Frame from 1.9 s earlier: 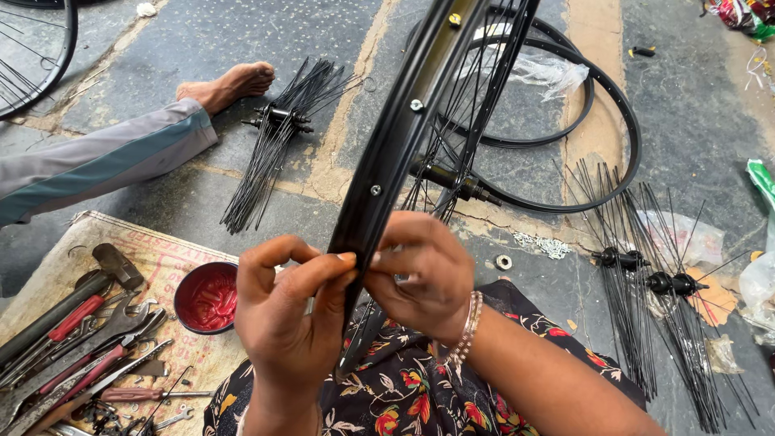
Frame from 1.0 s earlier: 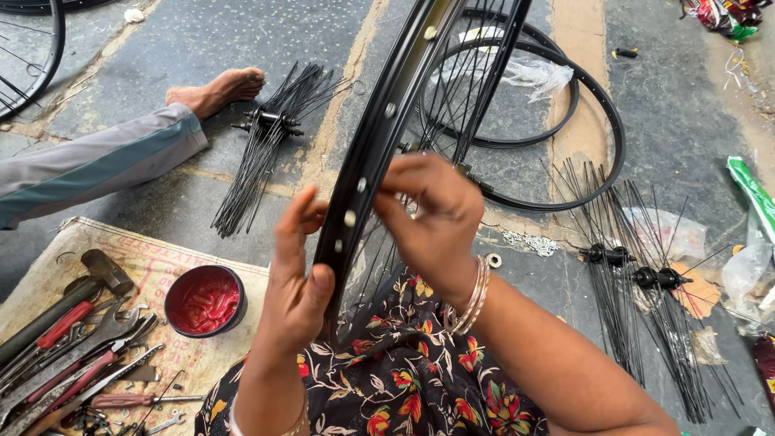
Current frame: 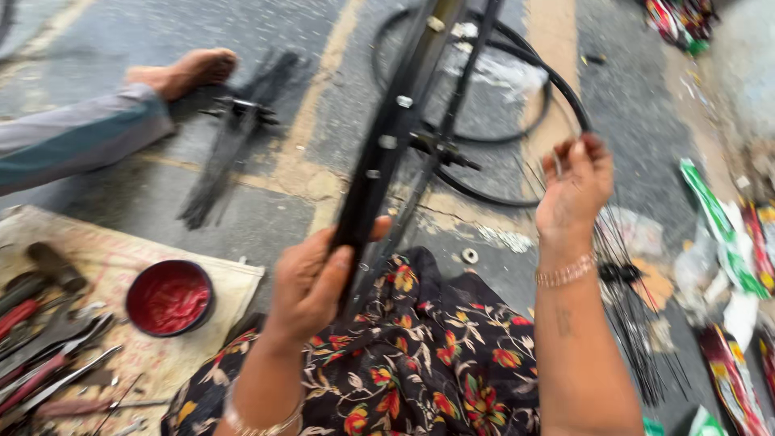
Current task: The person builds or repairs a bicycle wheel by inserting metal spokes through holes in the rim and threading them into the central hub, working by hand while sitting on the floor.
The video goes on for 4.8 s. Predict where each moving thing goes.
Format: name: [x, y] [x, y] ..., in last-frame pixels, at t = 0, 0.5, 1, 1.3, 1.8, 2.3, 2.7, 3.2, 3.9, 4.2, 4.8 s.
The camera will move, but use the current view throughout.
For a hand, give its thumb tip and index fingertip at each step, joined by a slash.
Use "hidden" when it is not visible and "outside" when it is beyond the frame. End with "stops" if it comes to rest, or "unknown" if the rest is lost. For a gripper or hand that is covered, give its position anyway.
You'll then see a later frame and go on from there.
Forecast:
black spoked bicycle wheel: [412, 145] [410, 138] [400, 133] [386, 131] [420, 149] [404, 139] [396, 151] [409, 150] [397, 163] [400, 151] [422, 147]
left hand: [344, 250]/[369, 224] [290, 253]/[287, 224] [290, 265]/[290, 239] [302, 266]/[306, 237] [377, 257]/[393, 222] [382, 258]/[398, 233] [382, 260]/[394, 237] [370, 274]/[374, 267] [350, 267]/[356, 230] [346, 255]/[322, 230] [351, 258]/[350, 240]
right hand: [572, 150]/[579, 147] [509, 239]/[513, 236] [509, 233]/[514, 234] [525, 200]/[528, 204] [458, 279]/[414, 258] [367, 262]/[349, 244] [369, 278]/[343, 256] [323, 284]/[330, 256] [375, 270]/[352, 230] [439, 224]/[421, 204] [368, 236]/[362, 229]

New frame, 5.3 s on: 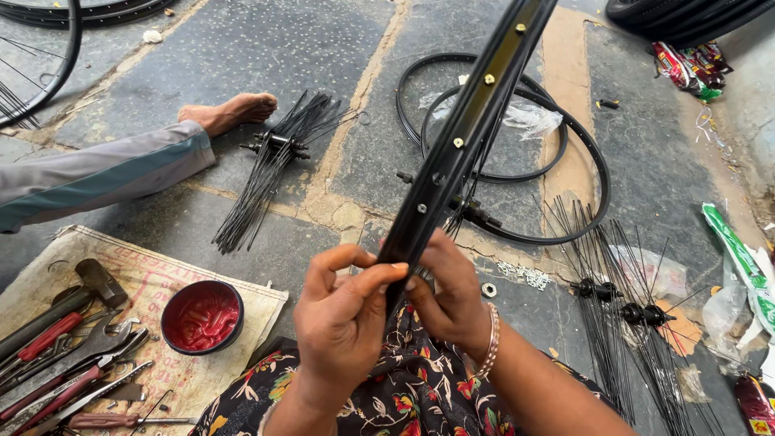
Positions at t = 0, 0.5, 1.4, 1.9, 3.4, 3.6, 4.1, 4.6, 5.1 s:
black spoked bicycle wheel: [451, 182] [458, 183] [456, 179] [459, 181] [459, 173] [441, 173] [409, 187] [405, 178] [464, 172]
left hand: [386, 278]/[394, 264] [393, 285]/[390, 270] [386, 281]/[393, 266] [399, 282]/[391, 267] [384, 292]/[353, 214] [380, 280]/[352, 230] [336, 284]/[295, 222] [323, 240]/[293, 187] [357, 234]/[368, 207]
right hand: [403, 270]/[397, 251] [395, 274]/[403, 263] [405, 279]/[403, 250] [399, 266]/[414, 261] [398, 196]/[410, 183] [405, 224]/[428, 195] [409, 273]/[442, 243] [438, 269]/[435, 265] [431, 289]/[417, 249]

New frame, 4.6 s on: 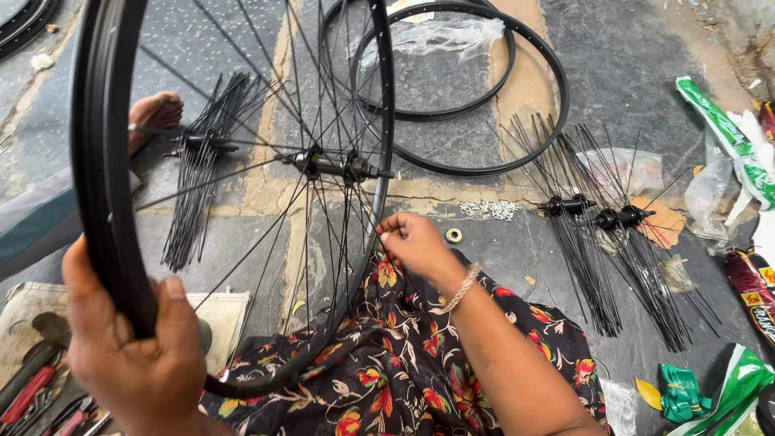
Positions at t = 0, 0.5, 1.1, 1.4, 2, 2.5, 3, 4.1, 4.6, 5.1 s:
black spoked bicycle wheel: [291, 163] [311, 151] [325, 157] [323, 154] [328, 152] [327, 163] [316, 168] [258, 192] [313, 158] [324, 163]
left hand: [170, 280]/[90, 240] [194, 267]/[170, 243] [262, 277]/[243, 267] [252, 250]/[237, 245] [254, 244]/[237, 240] [271, 268]/[257, 257] [236, 287]/[235, 238] [235, 308]/[253, 260] [217, 329]/[232, 289] [255, 323]/[267, 294]
right hand: [383, 240]/[380, 236] [334, 287]/[315, 243] [344, 258]/[347, 227] [357, 251]/[353, 236] [316, 302]/[316, 257] [346, 235]/[341, 231] [318, 228]/[313, 224] [325, 326]/[310, 294] [497, 204]/[503, 205] [483, 216]/[486, 214]

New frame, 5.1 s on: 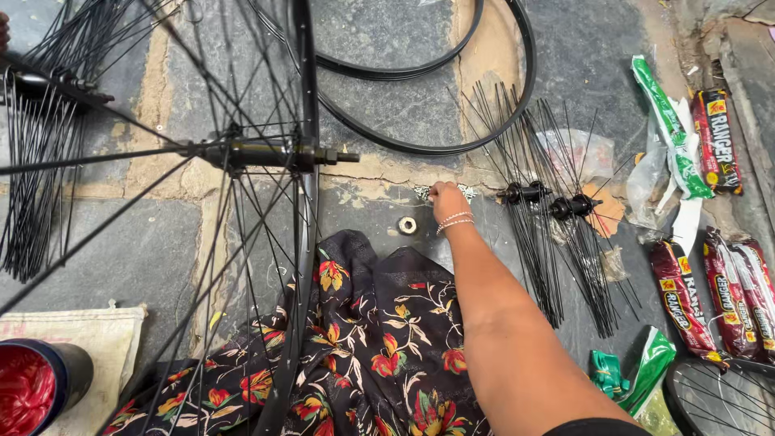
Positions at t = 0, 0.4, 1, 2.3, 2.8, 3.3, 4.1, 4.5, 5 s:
black spoked bicycle wheel: [242, 154] [259, 156] [232, 209] outside [100, 403] [70, 416] [69, 380] [163, 291] [136, 301]
left hand: [134, 411]/[154, 353] [150, 412]/[174, 353] outside/[218, 378] outside/[247, 426] outside outside/[217, 426] outside outside outside
right hand: [430, 196]/[432, 193] [430, 198]/[433, 195] [453, 170]/[448, 158] outside outside outside outside [174, 411]/[142, 430] outside/[95, 376]

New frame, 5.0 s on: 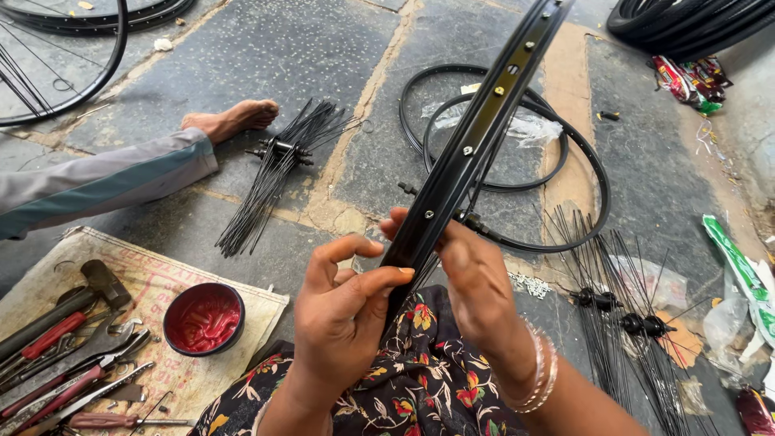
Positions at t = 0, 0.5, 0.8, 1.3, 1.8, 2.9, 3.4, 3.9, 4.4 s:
black spoked bicycle wheel: [451, 188] [446, 188] [442, 189] [453, 191] [460, 196] [475, 192] stops
left hand: [388, 279]/[400, 266] [384, 275]/[393, 262] [390, 270]/[389, 256] [387, 270]/[384, 254] [389, 269]/[384, 254] [389, 279]/[379, 265] [387, 274]/[383, 257] stops
right hand: [440, 251]/[405, 226] [414, 240]/[382, 231] [414, 235]/[381, 226] [416, 239]/[383, 226] [414, 241]/[382, 225] [406, 283]/[408, 259] [396, 265]/[414, 258] [399, 274]/[396, 258] [405, 274]/[420, 243]

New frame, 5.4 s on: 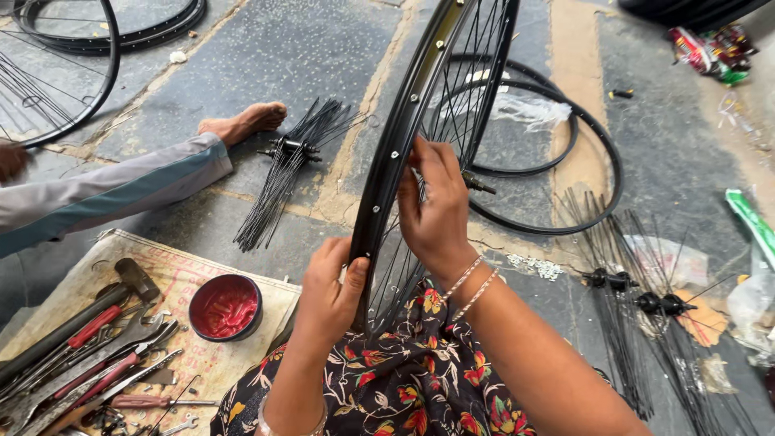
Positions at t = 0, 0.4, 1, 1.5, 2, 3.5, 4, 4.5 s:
black spoked bicycle wheel: [424, 157] [421, 148] [420, 159] [412, 175] [422, 177] [404, 164] [412, 164] [418, 164]
left hand: [367, 257]/[363, 241] [369, 262]/[372, 243] [374, 260]/[387, 242] [332, 265]/[353, 250] [319, 295]/[332, 279] [394, 255]/[402, 232] [399, 268]/[401, 257] [399, 265]/[399, 266]
right hand: [405, 173]/[411, 146] [406, 162]/[409, 154] [411, 151]/[427, 154] [568, 227]/[571, 222] [524, 274]/[527, 271] [381, 245]/[356, 222] [359, 279]/[355, 263] [363, 281]/[361, 267]

